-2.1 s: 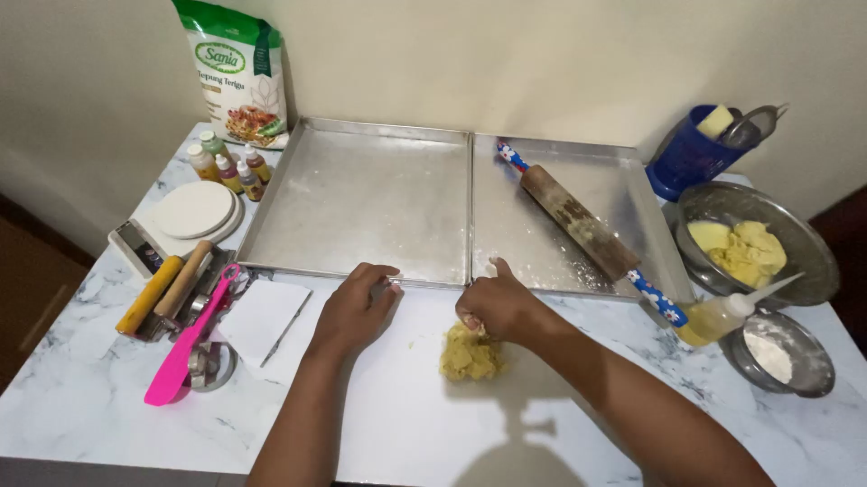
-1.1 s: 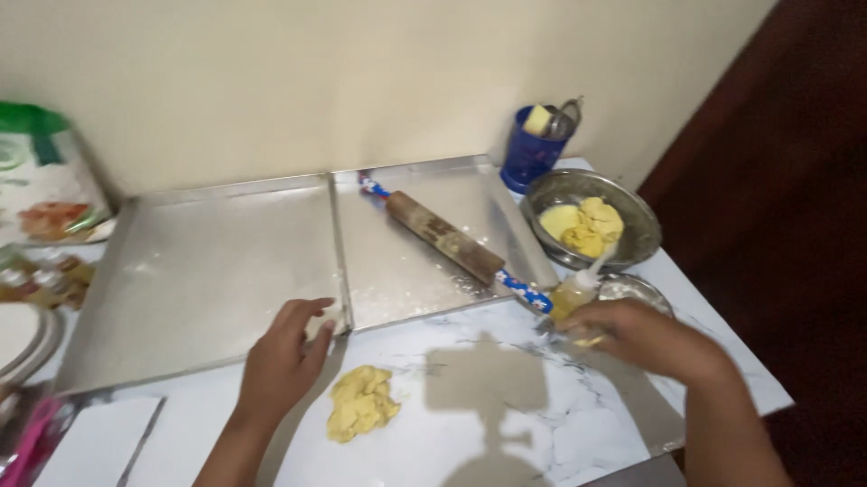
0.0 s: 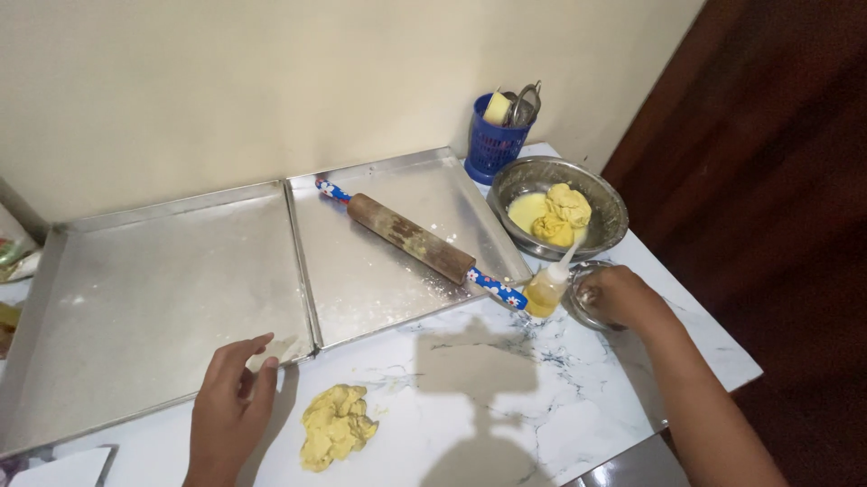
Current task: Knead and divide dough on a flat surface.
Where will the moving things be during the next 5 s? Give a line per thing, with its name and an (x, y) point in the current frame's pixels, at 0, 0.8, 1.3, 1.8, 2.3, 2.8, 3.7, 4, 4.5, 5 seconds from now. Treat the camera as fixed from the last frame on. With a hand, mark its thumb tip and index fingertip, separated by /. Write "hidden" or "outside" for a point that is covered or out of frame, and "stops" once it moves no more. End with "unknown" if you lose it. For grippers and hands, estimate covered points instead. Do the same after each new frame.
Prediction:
left hand: (275, 364)/(269, 340) (277, 361)/(272, 339) (274, 366)/(269, 343) (272, 351)/(266, 327) (264, 352)/(260, 329) (246, 367)/(242, 342) (222, 353)/(216, 329) (206, 353)/(201, 330) stops
right hand: (592, 304)/(580, 294) (598, 302)/(583, 289) (590, 295)/(580, 285) (510, 312)/(495, 300) (342, 392)/(326, 394) (373, 385)/(355, 385) (302, 432)/(271, 435) (300, 422)/(268, 435) (323, 416)/(285, 407) (334, 398)/(294, 404)

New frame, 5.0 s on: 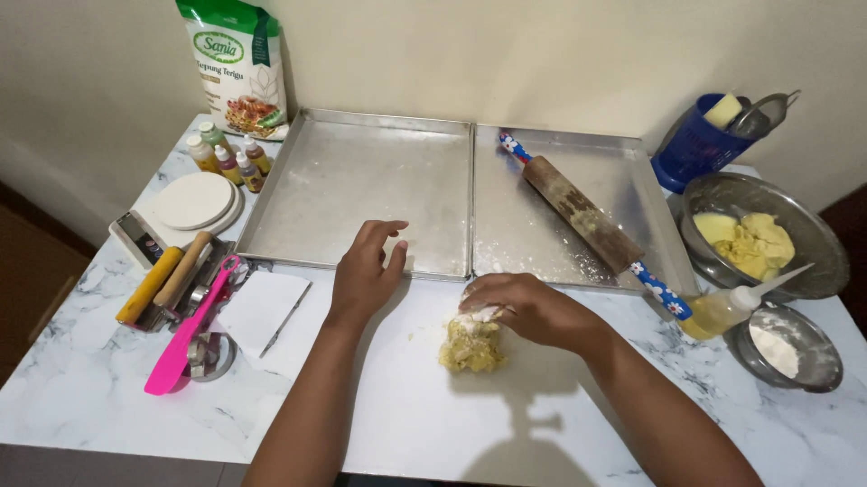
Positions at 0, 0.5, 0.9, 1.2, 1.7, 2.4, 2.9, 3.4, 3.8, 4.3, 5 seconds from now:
small lump of yellow dough: (471, 346) (471, 346) (471, 346) (459, 348) (457, 350) (475, 348) (448, 324) (436, 321) (464, 298) (464, 318) (461, 347)
right hand: (493, 323)/(462, 312) (500, 333)/(475, 310) (500, 324)/(475, 313) (465, 347)/(445, 323) (473, 376)/(457, 327) (491, 367)/(472, 337) (453, 347)/(435, 314) (465, 332)/(435, 311) (486, 313)/(473, 283) (478, 338)/(470, 313) (480, 371)/(479, 337)

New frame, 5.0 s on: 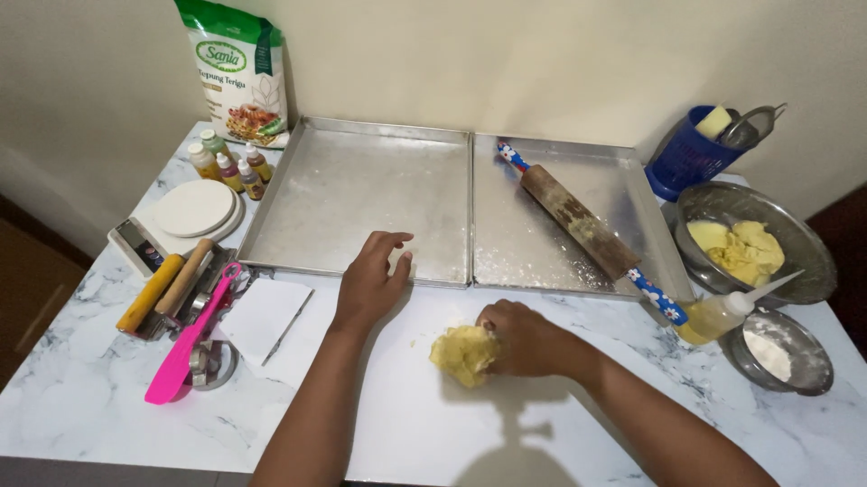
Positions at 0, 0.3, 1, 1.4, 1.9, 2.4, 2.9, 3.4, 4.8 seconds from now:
small lump of yellow dough: (463, 353) (463, 362) (522, 349) (521, 348) (508, 347) (501, 344) (500, 360) (495, 332) (489, 326)
right hand: (483, 376)/(480, 342) (468, 382)/(473, 346) (536, 354)/(509, 312) (544, 361)/(521, 327) (526, 344)/(513, 332) (534, 339)/(522, 324) (515, 374)/(493, 342) (514, 331)/(480, 316) (508, 338)/(484, 308)

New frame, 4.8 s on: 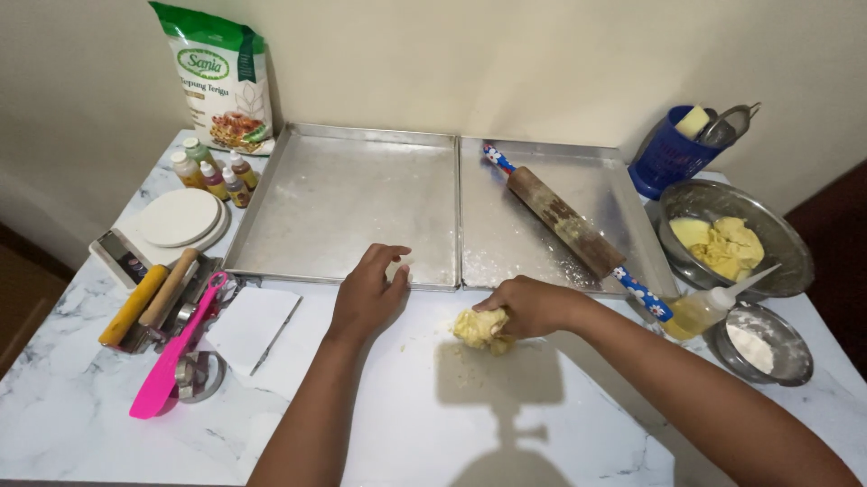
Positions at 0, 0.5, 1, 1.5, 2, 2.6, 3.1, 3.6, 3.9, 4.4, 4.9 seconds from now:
small lump of yellow dough: (481, 329) (480, 330) (463, 327) (467, 328) (458, 335) (525, 345) (509, 355) (492, 344) (481, 334) (505, 344) (504, 343)
right hand: (500, 339)/(475, 311) (498, 338)/(470, 320) (486, 328)/(475, 319) (488, 333)/(464, 306) (459, 348)/(465, 321) (554, 356)/(512, 325) (526, 368)/(493, 330) (504, 340)/(486, 331) (487, 328)/(478, 320) (524, 345)/(495, 324) (524, 368)/(497, 334)

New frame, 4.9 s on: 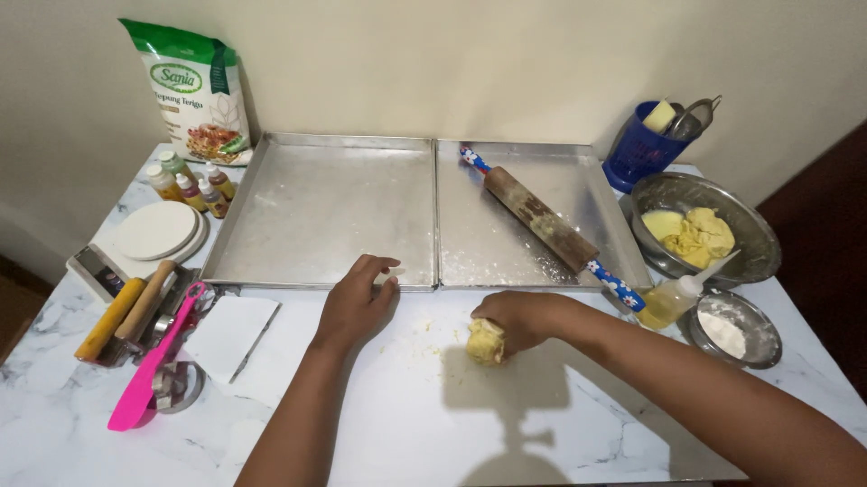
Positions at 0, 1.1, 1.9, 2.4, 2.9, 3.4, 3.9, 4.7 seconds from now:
right hand: (505, 365)/(479, 332) (488, 341)/(474, 327) (513, 304)/(459, 277) (504, 295)/(442, 279) (495, 305)/(419, 282) (490, 310)/(424, 283) (491, 304)/(416, 284) (509, 346)/(423, 283)

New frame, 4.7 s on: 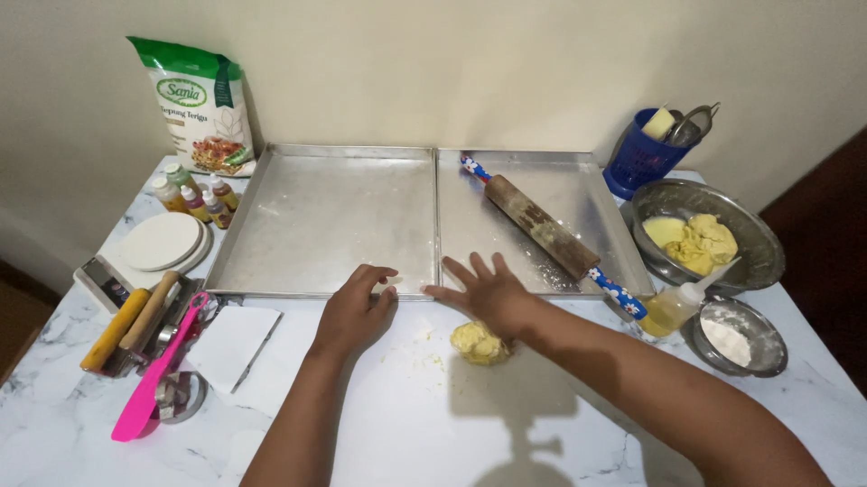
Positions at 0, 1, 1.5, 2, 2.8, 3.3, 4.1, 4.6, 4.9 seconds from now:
small lump of yellow dough: (481, 342) (475, 352) (512, 339) (532, 312) (466, 334) (494, 338) (470, 331) (458, 332) (453, 331)
right hand: (514, 353)/(428, 290) (471, 361)/(441, 341) (529, 363)/(503, 336) (553, 317)/(528, 291) (477, 333)/(459, 330) (509, 346)/(484, 323) (479, 350)/(455, 328) (471, 337)/(455, 324) (465, 333)/(454, 310)

